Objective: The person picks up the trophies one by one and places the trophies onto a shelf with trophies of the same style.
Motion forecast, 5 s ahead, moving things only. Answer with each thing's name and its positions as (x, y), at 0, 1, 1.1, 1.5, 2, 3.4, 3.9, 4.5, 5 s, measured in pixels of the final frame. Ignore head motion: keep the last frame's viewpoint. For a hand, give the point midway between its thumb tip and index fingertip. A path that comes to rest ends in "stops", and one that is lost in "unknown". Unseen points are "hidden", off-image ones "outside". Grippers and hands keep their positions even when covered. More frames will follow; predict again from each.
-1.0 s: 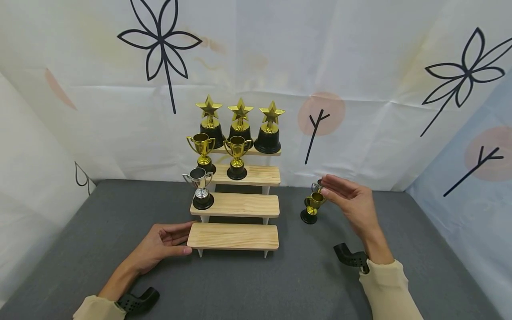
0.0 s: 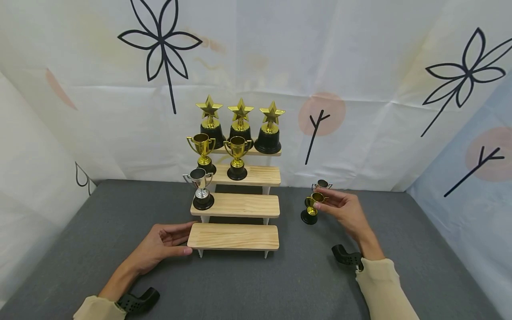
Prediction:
small gold cup trophy with black base: (312, 208) (312, 208) (312, 208) (312, 208) (312, 208) (311, 190) (300, 174) (278, 162) (271, 162)
right hand: (315, 199) (309, 210) (309, 211) (308, 213) (307, 213) (303, 195) (291, 180) (271, 169) (265, 168)

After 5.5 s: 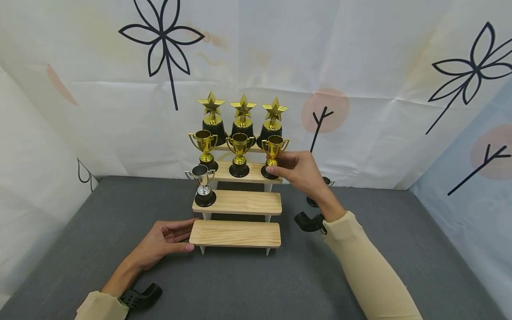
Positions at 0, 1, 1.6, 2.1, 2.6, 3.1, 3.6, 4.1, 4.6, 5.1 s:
right hand: (266, 165) (269, 163) (273, 163) (286, 169) (305, 180) (318, 180) (337, 176) (339, 179) (331, 185) (322, 190)

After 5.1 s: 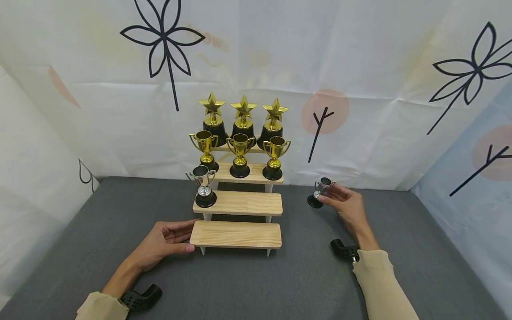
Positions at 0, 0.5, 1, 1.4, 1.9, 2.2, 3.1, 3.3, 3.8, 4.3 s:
small silver cup trophy with black base: (319, 192) (319, 192) (319, 192) (319, 192) (319, 192) (320, 191) (320, 182) (318, 181) (310, 183) (297, 187)
right hand: (323, 191) (316, 195) (313, 194) (314, 194) (313, 196) (314, 195) (312, 186) (311, 185) (302, 187) (288, 194)

